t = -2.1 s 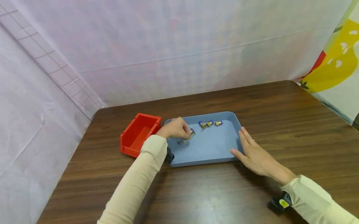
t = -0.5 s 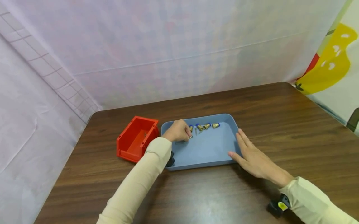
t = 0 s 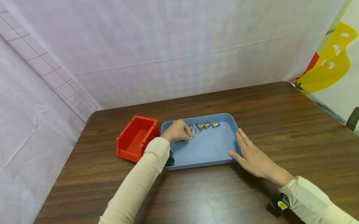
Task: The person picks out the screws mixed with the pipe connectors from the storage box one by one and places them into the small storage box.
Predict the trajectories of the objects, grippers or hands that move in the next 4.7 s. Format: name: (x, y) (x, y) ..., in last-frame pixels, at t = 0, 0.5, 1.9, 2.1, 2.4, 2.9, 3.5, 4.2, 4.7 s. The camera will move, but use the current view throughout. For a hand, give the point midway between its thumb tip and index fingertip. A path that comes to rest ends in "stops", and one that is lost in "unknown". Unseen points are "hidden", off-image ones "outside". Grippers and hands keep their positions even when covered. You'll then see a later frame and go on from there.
small metal screw: (191, 138) (193, 129) (143, 121) (142, 125) hidden hidden hidden hidden hidden
left hand: (195, 137) (196, 132) (149, 122) (147, 126) (146, 128) (147, 127) (166, 119) (190, 129) (189, 137)

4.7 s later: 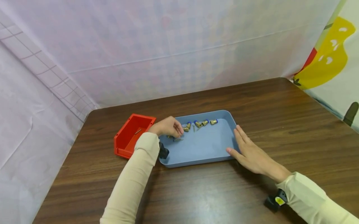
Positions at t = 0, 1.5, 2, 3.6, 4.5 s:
small metal screw: (179, 138) (184, 132) (176, 125) (139, 130) hidden
left hand: (187, 135) (188, 132) (180, 125) (144, 128) (161, 118)

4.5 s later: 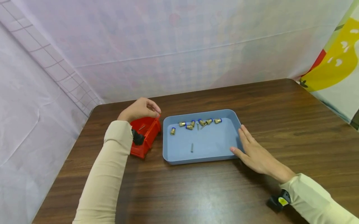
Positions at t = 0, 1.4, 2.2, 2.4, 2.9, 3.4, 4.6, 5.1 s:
small metal screw: (192, 147) (192, 147) (194, 148) (196, 148) (200, 144) (192, 128) (150, 117) (148, 123)
left hand: (165, 115) (199, 144) (199, 146) (199, 145) (201, 141) (196, 127) (153, 119) (150, 123)

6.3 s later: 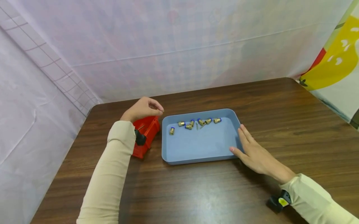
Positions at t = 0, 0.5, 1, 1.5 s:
left hand: (168, 113) (191, 115) (204, 122) unknown

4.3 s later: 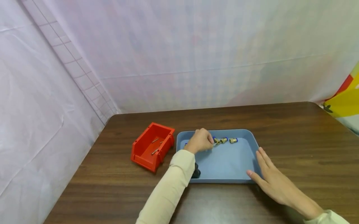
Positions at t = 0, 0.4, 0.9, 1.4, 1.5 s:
small metal screw: hidden (211, 138) (200, 133) (181, 126) hidden
left hand: (216, 145) (217, 142) (205, 133) (184, 128) unknown

